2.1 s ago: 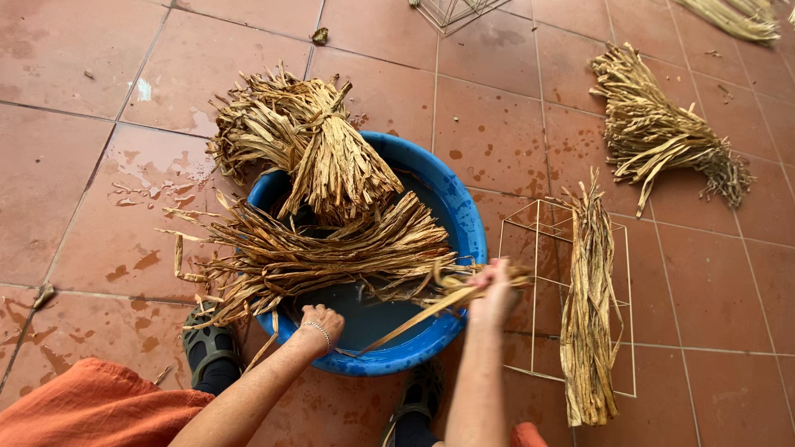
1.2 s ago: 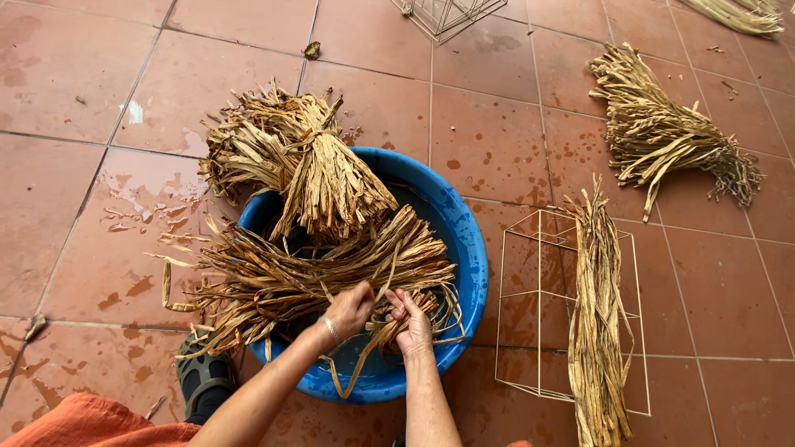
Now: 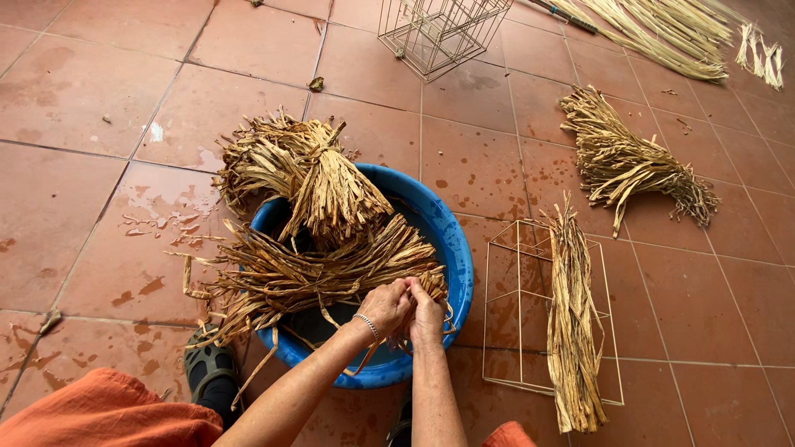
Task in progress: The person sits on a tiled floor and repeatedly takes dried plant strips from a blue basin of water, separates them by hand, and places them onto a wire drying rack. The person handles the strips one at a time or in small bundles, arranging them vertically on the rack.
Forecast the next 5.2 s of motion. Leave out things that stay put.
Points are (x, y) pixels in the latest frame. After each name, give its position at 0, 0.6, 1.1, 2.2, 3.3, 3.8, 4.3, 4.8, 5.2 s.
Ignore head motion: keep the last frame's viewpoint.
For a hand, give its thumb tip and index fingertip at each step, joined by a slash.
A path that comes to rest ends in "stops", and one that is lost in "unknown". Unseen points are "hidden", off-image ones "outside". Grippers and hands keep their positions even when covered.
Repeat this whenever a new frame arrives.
bundle of wet plant strips: (404, 317) (451, 299) (501, 300) (381, 342) (413, 309) (419, 305) (422, 299) (455, 314) (461, 314)
left hand: (405, 294)/(403, 294) (413, 316)/(408, 321) (370, 333)/(366, 337) (374, 274)/(373, 272) (416, 299)/(415, 290) (426, 290)/(425, 287) (423, 302)/(418, 306) (410, 343)/(403, 343) (372, 350)/(369, 348)
right hand: (416, 277)/(412, 276) (511, 257)/(504, 259) (599, 265)/(592, 266) (385, 309)/(383, 312) (427, 281)/(425, 271) (436, 276)/(422, 271) (457, 266)/(448, 270) (529, 277)/(522, 278) (546, 289)/(545, 288)

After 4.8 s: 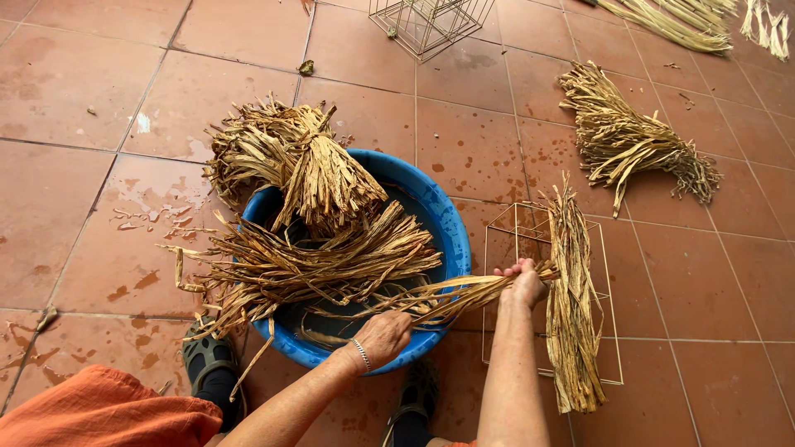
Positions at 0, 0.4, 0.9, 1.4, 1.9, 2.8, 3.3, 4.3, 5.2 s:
bundle of wet plant strips: (453, 299) (460, 298) (441, 300) (385, 333) (410, 328) (413, 299) (424, 291) (491, 299) (461, 249)
left hand: (409, 329)/(402, 330) (371, 337)/(368, 335) (335, 333)/(337, 321) (378, 284)/(377, 274) (380, 261)/(380, 263) (417, 267)/(419, 266) (423, 289)/(420, 295) (357, 328)/(353, 331) (440, 307)/(439, 270)
right hand: (528, 260)/(520, 261) (546, 271)/(544, 270) (509, 255)/(498, 257) (375, 313)/(377, 314) (434, 289)/(436, 294) (424, 260)/(423, 252) (457, 253)/(458, 252) (576, 275)/(581, 276) (527, 180)/(522, 212)

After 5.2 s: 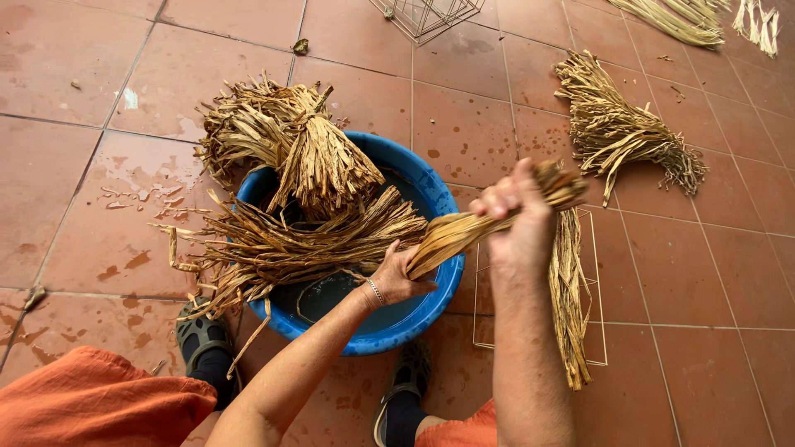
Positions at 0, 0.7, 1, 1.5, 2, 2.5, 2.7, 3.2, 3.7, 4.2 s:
bundle of wet plant strips: (457, 232) (384, 293) (361, 310) (385, 298) (418, 254) (444, 233) (450, 231) (429, 232) (430, 224) (425, 236)
left hand: (434, 290)/(433, 254) (340, 318)/(344, 296) (328, 314)/(327, 311) (327, 337)/(326, 308) (416, 276)/(412, 264) (367, 284)/(362, 283) (373, 275)/(364, 273) (353, 274)/(346, 271) (435, 254)/(424, 221) (432, 240)/(427, 239)
right hand: (526, 163)/(520, 196) (427, 265)/(439, 259) (389, 286)/(398, 278) (429, 252)/(428, 251) (490, 193)/(470, 219) (541, 158)/(522, 181) (546, 151)/(524, 176) (510, 151)/(506, 185) (478, 156)/(466, 186) (449, 167)/(451, 194)

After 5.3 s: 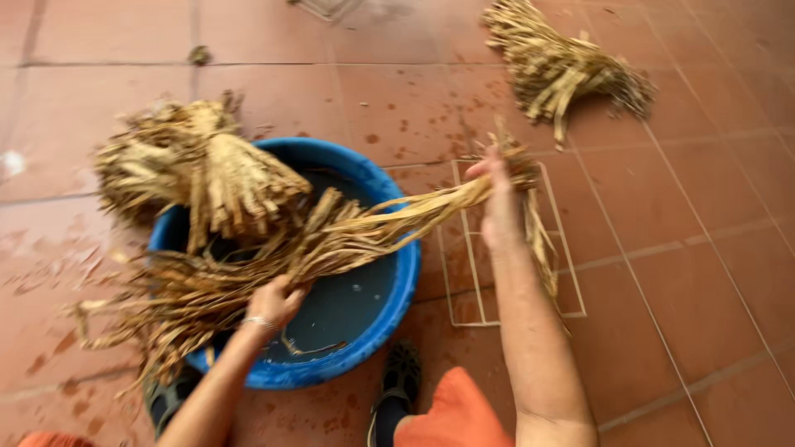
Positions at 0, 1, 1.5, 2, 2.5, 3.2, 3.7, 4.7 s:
bundle of wet plant strips: (404, 220) (516, 244) stops
few thin plant strips: hidden hidden hidden hidden hidden (396, 257) (409, 207) (427, 263)
left hand: (307, 286)/(294, 288) (411, 249)/(415, 236) (354, 322)/(354, 316) (330, 294)/(331, 287) (358, 295)/(356, 274) (404, 255)/(404, 261) (404, 222)/(406, 222) (393, 291)/(391, 296)
right hand: (500, 153)/(481, 176) (536, 307)/(527, 298) (523, 337)/(527, 334) (527, 352)/(552, 361) (417, 296)/(414, 292) (412, 239)/(393, 235) (423, 173)/(410, 184) (485, 206)/(481, 198)

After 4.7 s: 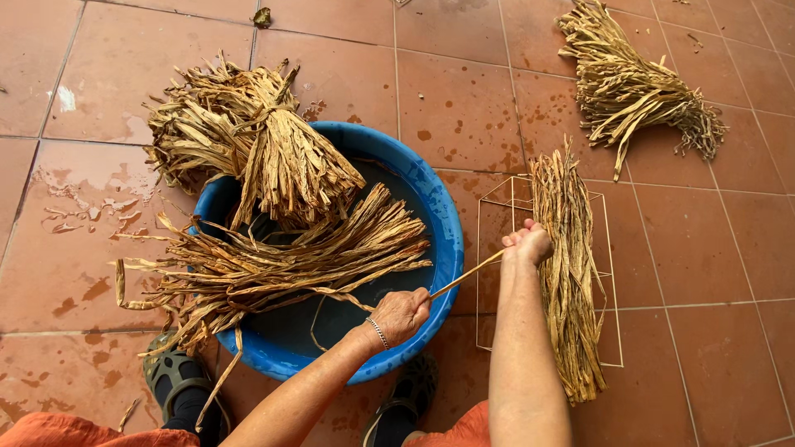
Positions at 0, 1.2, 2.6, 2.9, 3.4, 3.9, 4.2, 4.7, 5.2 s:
few thin plant strips: (462, 277) (474, 319) (378, 311) (385, 313) (386, 299) (432, 301) (437, 305) (407, 323) (379, 325)
left hand: (425, 302)/(422, 306) (359, 340)/(355, 340) (358, 314)/(355, 313) (376, 311)/(373, 295) (402, 283)/(397, 290) (385, 325)/(378, 329) (354, 336)/(351, 333) (327, 306)/(329, 295) (355, 285)/(354, 283)
right hand: (532, 229)/(528, 219) (651, 287)/(652, 277) (409, 271)/(404, 276) (408, 267)/(409, 269) (420, 259)/(403, 261) (522, 258)/(515, 256) (559, 270)/(556, 262) (472, 252)/(471, 254) (412, 271)/(403, 272)

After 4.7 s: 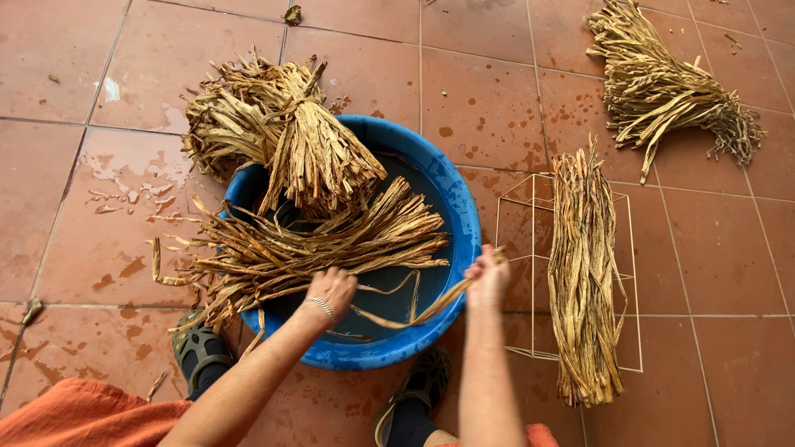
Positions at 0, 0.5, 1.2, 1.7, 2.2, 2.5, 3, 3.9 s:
few thin plant strips: (422, 317) (394, 318) (396, 305) (408, 287) (440, 296) (462, 294) (489, 298) (445, 322)
left hand: (344, 296)/(346, 286) (372, 277)/(371, 275) (399, 268)/(397, 263) (417, 277)/(418, 284) (416, 320)/(411, 329) (413, 328)/(407, 332) (364, 330)/(359, 330) (378, 288)/(378, 280)
right hand: (490, 249)/(489, 252) (428, 267)/(420, 267) (417, 256)/(421, 255) (438, 251)/(425, 250) (520, 254)/(517, 247) (559, 261)/(557, 252) (650, 286)/(648, 277) (516, 249)/(513, 254)

